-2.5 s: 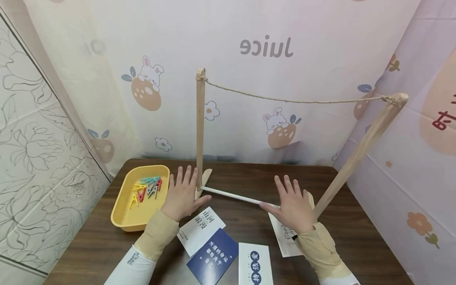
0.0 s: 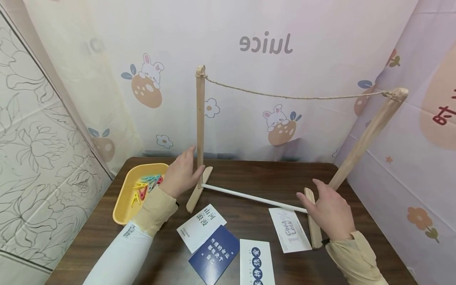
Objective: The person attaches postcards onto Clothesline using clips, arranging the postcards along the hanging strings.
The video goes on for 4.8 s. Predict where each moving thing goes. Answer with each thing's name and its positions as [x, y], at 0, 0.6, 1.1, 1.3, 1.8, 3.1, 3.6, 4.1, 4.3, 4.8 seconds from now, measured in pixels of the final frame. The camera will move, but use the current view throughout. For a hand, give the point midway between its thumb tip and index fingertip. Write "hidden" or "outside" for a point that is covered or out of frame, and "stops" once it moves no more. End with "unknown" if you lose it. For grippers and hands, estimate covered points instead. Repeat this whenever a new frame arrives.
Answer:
left hand: [205, 157] [206, 152] [207, 148] [208, 146] [209, 144] [212, 144] [209, 144] [208, 144] [206, 144] [200, 145]
right hand: [315, 189] [327, 191] [337, 194] [340, 194] [346, 190] [342, 179] [341, 178] [341, 176] [339, 175] [333, 172]

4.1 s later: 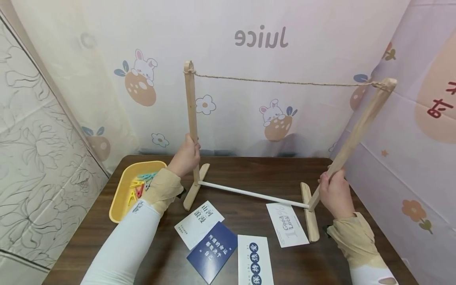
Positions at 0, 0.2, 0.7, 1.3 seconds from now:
wooden clothesline stand with string and white crossbar: [254, 195] [253, 195] [247, 194] [241, 197]
left hand: [204, 141] [202, 142] [196, 143] [186, 147]
right hand: [337, 171] [335, 170] [329, 168] [322, 165]

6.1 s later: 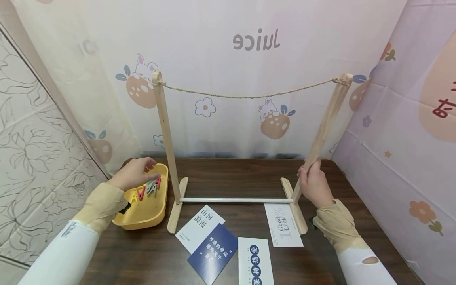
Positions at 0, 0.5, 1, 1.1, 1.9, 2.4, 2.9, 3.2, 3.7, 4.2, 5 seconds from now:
left hand: [163, 171] [166, 173] [167, 174] [167, 174] [163, 187] [158, 192] [158, 192] [157, 193] [156, 198] [156, 192] [157, 185]

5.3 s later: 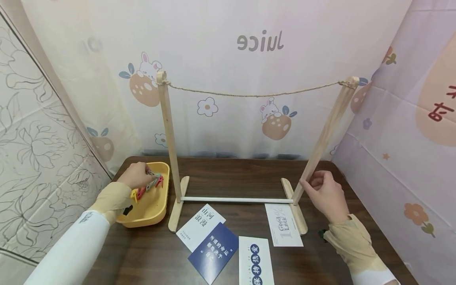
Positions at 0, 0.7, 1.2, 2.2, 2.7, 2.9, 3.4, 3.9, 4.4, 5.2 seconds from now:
gray clothespin: [155, 176] [154, 172] [153, 170] [153, 167] [154, 166] [154, 164] [152, 161] [150, 160] [148, 157] [144, 153]
white postcard with four blue circles: [256, 262] [256, 262] [256, 262] [256, 262] [256, 261] [256, 261] [256, 261] [255, 260] [255, 258] [251, 248]
left hand: [158, 178] [160, 175] [158, 172] [159, 170] [160, 168] [159, 166] [156, 163] [155, 162] [153, 159] [147, 156]
right hand: [317, 179] [293, 208] [282, 225] [267, 249] [268, 251] [268, 252] [268, 253] [267, 252] [266, 251] [264, 241]

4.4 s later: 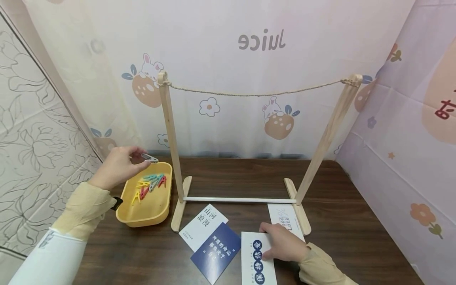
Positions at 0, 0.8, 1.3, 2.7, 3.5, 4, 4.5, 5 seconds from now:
gray clothespin: [150, 158] [146, 154] [145, 150] [145, 137] [149, 129] [152, 122] [154, 115] [156, 110]
white postcard with four blue circles: [258, 259] [254, 249] [254, 237] [250, 214] [246, 202] [241, 195] [236, 186] [231, 182]
left hand: [155, 161] [149, 157] [148, 152] [146, 139] [151, 130] [155, 123] [156, 117] [156, 110]
right hand: [270, 253] [267, 242] [265, 234] [262, 211] [258, 198] [253, 191] [249, 181] [244, 177]

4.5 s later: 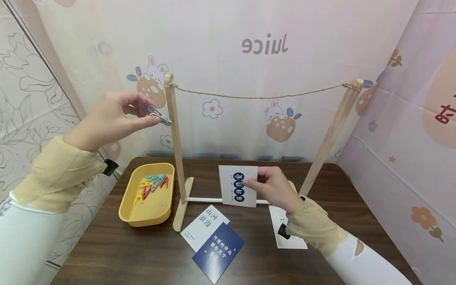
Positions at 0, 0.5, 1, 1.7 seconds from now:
gray clothespin: [160, 116] [162, 111] [165, 103] [172, 93]
white postcard with four blue circles: [239, 186] [234, 182] [230, 173] [226, 160]
left hand: [162, 117] [162, 111] [166, 102] [174, 92]
right hand: [251, 182] [246, 177] [242, 168] [238, 155]

